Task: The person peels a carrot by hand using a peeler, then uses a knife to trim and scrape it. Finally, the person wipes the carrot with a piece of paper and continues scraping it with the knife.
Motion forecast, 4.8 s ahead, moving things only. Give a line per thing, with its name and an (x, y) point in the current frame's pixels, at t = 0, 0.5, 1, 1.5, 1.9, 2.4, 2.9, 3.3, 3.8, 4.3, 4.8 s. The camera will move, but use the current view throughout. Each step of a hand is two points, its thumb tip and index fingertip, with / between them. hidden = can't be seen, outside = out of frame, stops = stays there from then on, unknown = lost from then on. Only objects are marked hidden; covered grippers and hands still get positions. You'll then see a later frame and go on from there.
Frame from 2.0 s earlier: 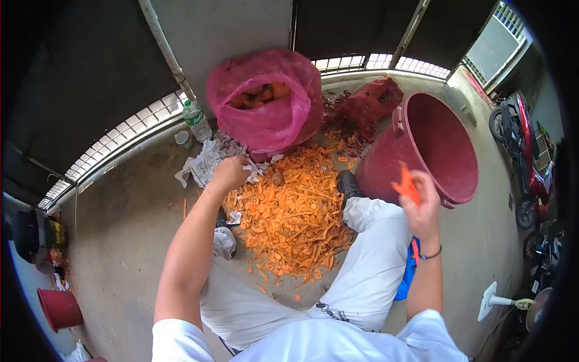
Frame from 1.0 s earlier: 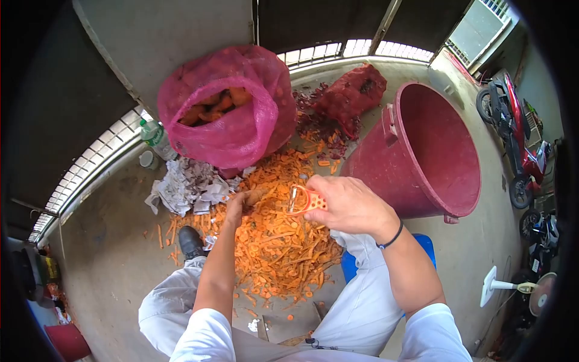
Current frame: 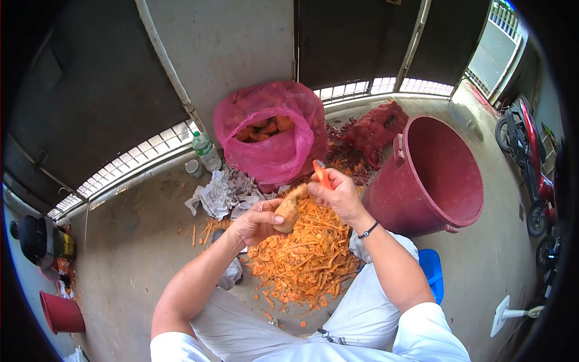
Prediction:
carrot: (289, 210) (271, 197) (292, 216) (279, 223) (272, 227) (271, 235) (267, 223) (274, 234) (266, 226) (271, 226) (274, 226)
orange Y-shaped peeler: (322, 176) (335, 182) (421, 273) (346, 229) (274, 229) (277, 232) (287, 224) (277, 235) (298, 201) (275, 233) (283, 234)
left hand: (282, 216)/(295, 205) (256, 200)/(281, 190) (282, 220)/(296, 210) (269, 211)/(289, 212) (264, 209)/(274, 216) (269, 215)/(279, 220) (263, 208)/(274, 215) (269, 217)/(277, 222) (258, 214)/(274, 217) (264, 216)/(275, 220) (266, 216)/(276, 218)
right hand: (311, 186)/(314, 181) (329, 195)/(328, 176) (414, 277)/(421, 271) (342, 246)/(336, 218) (276, 240)/(272, 222) (286, 238)/(281, 223) (286, 234)/(284, 218) (288, 240)/(283, 225) (301, 209)/(301, 197) (288, 238)/(289, 225) (287, 239)/(288, 226)

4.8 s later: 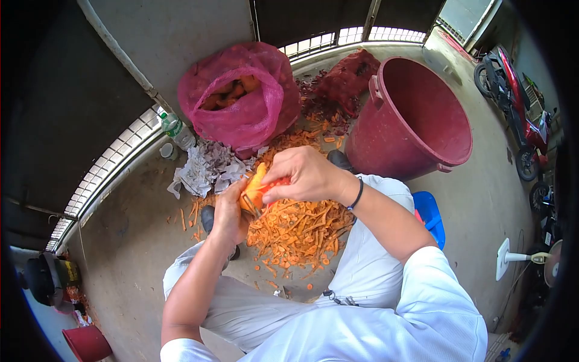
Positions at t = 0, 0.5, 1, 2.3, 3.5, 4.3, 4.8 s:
carrot: (254, 187) (251, 192) (256, 191) (255, 192) (256, 203) (246, 195) (249, 207)
orange Y-shaped peeler: (262, 193) (276, 167) (263, 200) (261, 200) (309, 146) (268, 190) (300, 147)
left hand: (242, 178)/(254, 179) (237, 175)/(255, 182) (241, 180)/(251, 181) (245, 183)/(259, 183) (247, 189)/(250, 197) (235, 179)/(255, 183) (240, 189)/(253, 195)
right hand: (269, 198)/(267, 183) (279, 178)/(281, 166) (269, 202)/(268, 187) (269, 201)/(267, 185) (310, 148)/(314, 139) (272, 199)/(275, 181) (302, 148)/(308, 141)

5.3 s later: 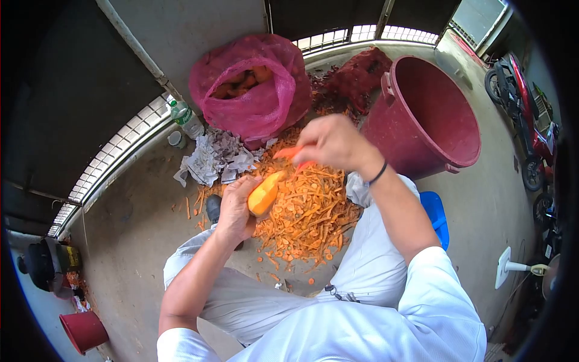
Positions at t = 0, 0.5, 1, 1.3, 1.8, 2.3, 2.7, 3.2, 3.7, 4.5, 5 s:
carrot: (264, 195) (259, 182) (255, 192) (261, 184) (260, 196) (264, 188) (259, 189) (258, 188) (266, 188) (260, 191) (264, 198)
orange Y-shaped peeler: (295, 157) (283, 171) (310, 137) (273, 190) (314, 131) (272, 194) (287, 164) (273, 193) (273, 193) (299, 157) (296, 154)
left hand: (256, 175)/(265, 181) (246, 166)/(265, 173) (247, 177)/(262, 176) (250, 171)/(264, 172) (255, 176)/(266, 181) (255, 172)/(266, 180) (248, 169)/(265, 176) (250, 168)/(260, 173) (255, 171)/(272, 174) (249, 172)/(267, 178) (257, 177)/(270, 180)
right hand: (298, 161)/(305, 151) (285, 180)/(289, 165) (312, 137)/(319, 131) (281, 192)/(285, 179) (316, 132)/(319, 124) (280, 195)/(284, 181) (298, 169)/(301, 158) (282, 193)/(286, 177) (284, 194)/(286, 180) (308, 161)/(311, 149) (302, 160)/(308, 146)

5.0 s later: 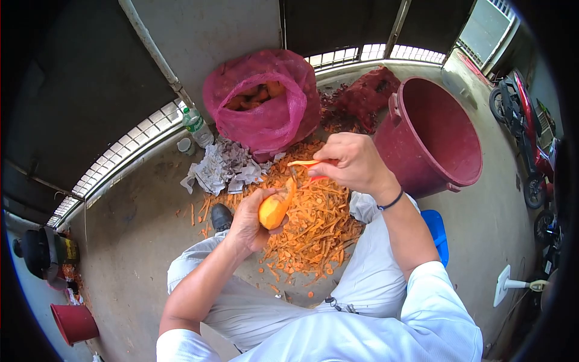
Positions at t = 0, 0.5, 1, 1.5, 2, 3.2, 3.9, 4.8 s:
orange Y-shaped peeler: (308, 168) (331, 145) (299, 193) (307, 181) (301, 193) (336, 150) (322, 162) (400, 168)
left hand: (269, 188)/(281, 192) (264, 188)/(280, 189) (267, 193)/(283, 187) (272, 196)/(281, 193) (272, 189)/(287, 196) (260, 180)/(280, 190) (275, 199)/(288, 194) (265, 206)/(281, 188)
right hand: (313, 174)/(319, 162) (337, 147)/(349, 145) (307, 197)/(308, 183) (316, 182)/(323, 169) (310, 193)/(313, 179) (333, 154)/(342, 150) (324, 168)/(336, 162) (394, 162)/(399, 157)

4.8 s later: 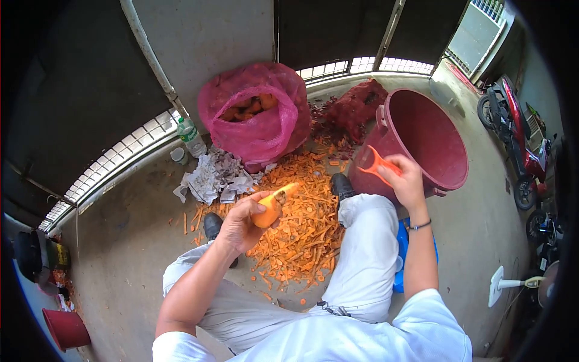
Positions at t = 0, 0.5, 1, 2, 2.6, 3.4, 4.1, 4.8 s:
carrot: (271, 206) (282, 203) (283, 205) (276, 210) (269, 206) (266, 211) (273, 210) (275, 214)
orange Y-shaped peeler: (378, 165) (436, 237) (403, 256) stops
small knife with pink-red handle: hidden (409, 228) (410, 233) (293, 221) (282, 211) (307, 163) (288, 214) (294, 208)
left hand: (262, 208)/(275, 193) (277, 214)/(283, 194) (292, 224)/(284, 195) (290, 233)/(286, 221) (282, 232)/(279, 225) (277, 230)/(273, 213) (282, 233)/(283, 221) (281, 236)/(289, 216)
right hand: (380, 168)/(384, 164) (413, 241)/(415, 239) (413, 240)/(418, 238) (304, 229)/(310, 222) (289, 218)/(303, 215) (308, 171)/(317, 172) (297, 224)/(308, 217) (306, 217)/(313, 211)

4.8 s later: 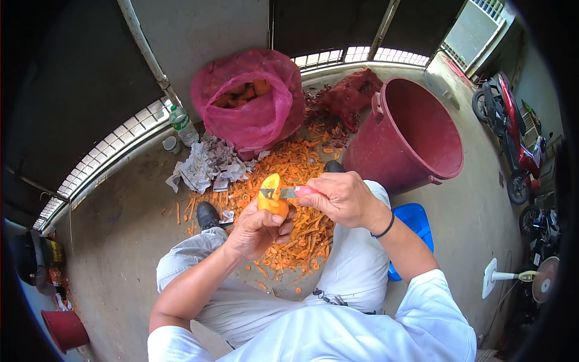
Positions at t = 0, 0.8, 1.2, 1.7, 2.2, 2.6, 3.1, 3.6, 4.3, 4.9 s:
carrot: (272, 198) (275, 199) (282, 194) (285, 197) (280, 201) (297, 210) (276, 192) (280, 200) (283, 197) (287, 202)
small knife with pink-red handle: (291, 192) (328, 165) (313, 174) (317, 171) (310, 167) (302, 161) (290, 204) (300, 181) (298, 198) (308, 181)
left hand: (279, 220)/(287, 200) (287, 214)/(277, 187) (291, 212)/(280, 183) (292, 214)/(284, 186) (261, 183)/(275, 187) (301, 233)/(307, 203) (291, 218)/(283, 190) (294, 223)/(287, 194) (290, 217)/(289, 194) (296, 221)/(296, 198)
right hand: (304, 200)/(311, 194) (309, 176)/(312, 164) (293, 199)/(287, 180) (300, 183)/(298, 184) (296, 182)/(293, 187) (293, 175)/(293, 175) (297, 210)/(315, 205) (307, 189)/(321, 187) (305, 205)/(324, 202) (312, 192)/(330, 190)

